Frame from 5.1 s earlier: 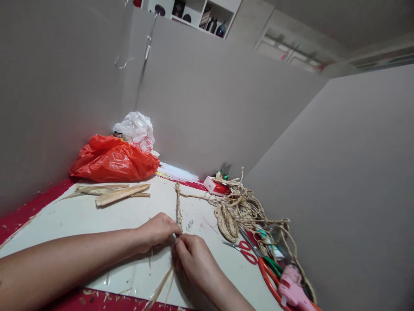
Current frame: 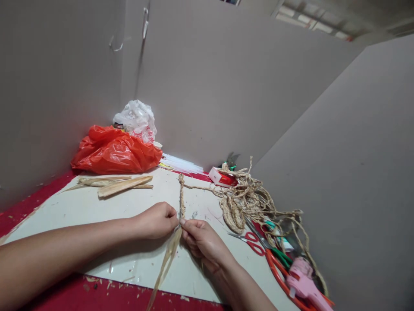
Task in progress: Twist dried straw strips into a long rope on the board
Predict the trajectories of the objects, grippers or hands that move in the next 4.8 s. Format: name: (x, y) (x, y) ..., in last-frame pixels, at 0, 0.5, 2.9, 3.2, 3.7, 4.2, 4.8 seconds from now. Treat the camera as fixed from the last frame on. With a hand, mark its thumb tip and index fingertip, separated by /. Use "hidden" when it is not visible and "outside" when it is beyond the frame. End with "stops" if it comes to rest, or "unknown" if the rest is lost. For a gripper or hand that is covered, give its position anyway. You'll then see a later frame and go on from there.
braided straw rope: (182, 207) (182, 208) (176, 208) (174, 209) (181, 209) stops
narrow straw strip: (91, 181) hidden (115, 162) (164, 206) (222, 261) (202, 242) (199, 244)
left hand: (179, 223)/(174, 233) (184, 251)/(180, 259) (191, 218)/(189, 223) (180, 228)/(179, 232) (187, 224)/(177, 227) (186, 223)/(179, 230) (188, 223)/(179, 232)
right hand: (180, 218)/(187, 236) (182, 224)/(184, 234) (116, 148)/(112, 156) (157, 176)/(162, 164) (206, 232)/(209, 240) (193, 229)/(199, 238) (187, 231)/(184, 233)

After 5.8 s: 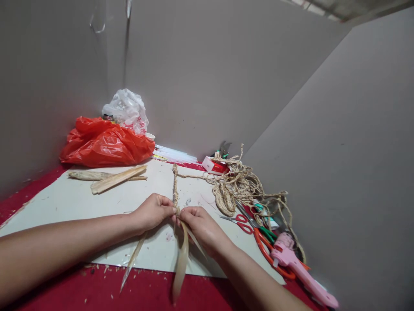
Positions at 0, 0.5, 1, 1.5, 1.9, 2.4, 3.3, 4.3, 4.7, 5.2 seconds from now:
narrow straw strip: (182, 259) (162, 263) (141, 243) (141, 242) (140, 244) (147, 247) (160, 251) (162, 250) (160, 249) (156, 253)
left hand: (179, 212)/(177, 219) (176, 211)/(174, 214) (179, 209)/(174, 210) (176, 206)/(173, 204) (173, 209)/(176, 215) (172, 224)/(181, 220) (176, 218)/(175, 225) (179, 217)/(172, 223) stops
right hand: (177, 215)/(179, 228) (173, 217)/(168, 221) (176, 204)/(172, 213) (174, 204)/(179, 217) (173, 209)/(180, 226) (170, 212)/(181, 229) (175, 214)/(178, 225) (181, 219)/(185, 233) (177, 214)/(175, 228) (172, 234)/(169, 239)

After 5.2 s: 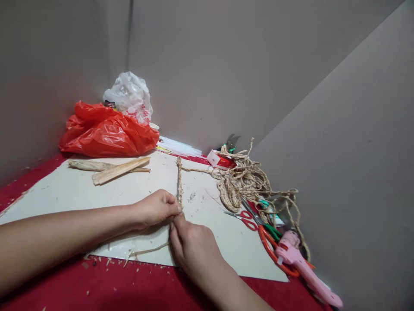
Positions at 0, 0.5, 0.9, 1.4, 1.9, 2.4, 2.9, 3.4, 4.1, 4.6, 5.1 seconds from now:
narrow straw strip: (158, 248) (180, 251) (202, 266) (196, 267) (198, 271) (203, 270) (204, 271) (206, 271) (221, 280) (214, 275) (207, 270)
left hand: (185, 212)/(179, 219) (191, 207)/(183, 218) (178, 216)/(177, 224) (185, 221)/(183, 229) (183, 231)/(185, 229) (178, 218)/(176, 227) (180, 220)/(177, 227) (175, 213)/(171, 220) (179, 217)/(174, 225) (181, 219)/(175, 221) (187, 216)/(176, 219)
right hand: (175, 229)/(172, 233) (184, 204)/(179, 214) (178, 208)/(184, 224) (178, 208)/(187, 226) (177, 216)/(185, 227) (177, 212)/(185, 226) (177, 214)/(189, 229) (178, 216)/(178, 231) (182, 219)/(186, 234) (175, 243)/(182, 263) (181, 206)/(181, 225)

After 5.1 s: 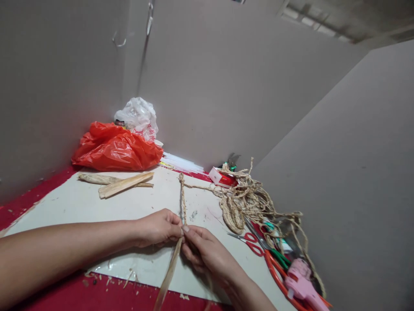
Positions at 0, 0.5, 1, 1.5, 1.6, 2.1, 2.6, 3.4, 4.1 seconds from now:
narrow straw strip: (210, 296) (203, 290) (204, 290) (203, 289) (206, 288) (208, 284) stops
wide dried corn husk: (125, 184) (125, 184) (125, 184) (125, 184) (125, 184) (129, 185) (130, 184) (135, 160) (137, 174)
left hand: (190, 234)/(178, 237) (185, 237)/(180, 242) (168, 226)/(162, 231) (130, 171)/(124, 170) (124, 174)/(120, 170) (133, 171)/(133, 172) (131, 169)/(131, 171) (139, 157)/(133, 158) (134, 174)/(133, 172)
right hand: (184, 223)/(184, 244) (181, 226)/(191, 247) (184, 227)/(192, 247) stops

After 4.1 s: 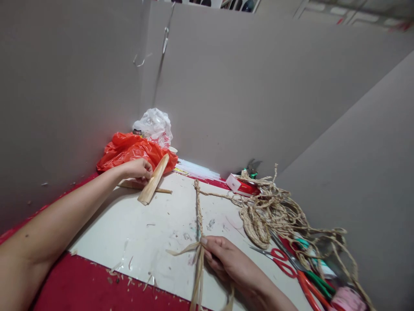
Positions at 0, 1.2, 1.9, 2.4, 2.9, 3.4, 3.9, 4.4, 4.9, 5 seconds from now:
braided straw rope: (199, 216) (199, 216) (199, 215) (199, 216) (199, 215) (198, 216) (199, 217) (199, 216) (201, 215) (201, 206)
narrow straw strip: (231, 298) (230, 299) (230, 299) (230, 301) (230, 301) (230, 300) (231, 298) (230, 302) (228, 306) (227, 306)
wide dried corn husk: (154, 180) (152, 188) (155, 175) (164, 179) (158, 197) (158, 198) (160, 198) (163, 202) (155, 227) (177, 269)
left hand: (151, 180)/(150, 178) (146, 192)/(144, 192) (154, 167)/(153, 169) (168, 169)/(169, 169) (160, 184)/(165, 176) (147, 181)/(144, 179) (149, 177)/(149, 176) (145, 184)/(146, 183) (179, 175)/(176, 175) (196, 214)/(196, 211)

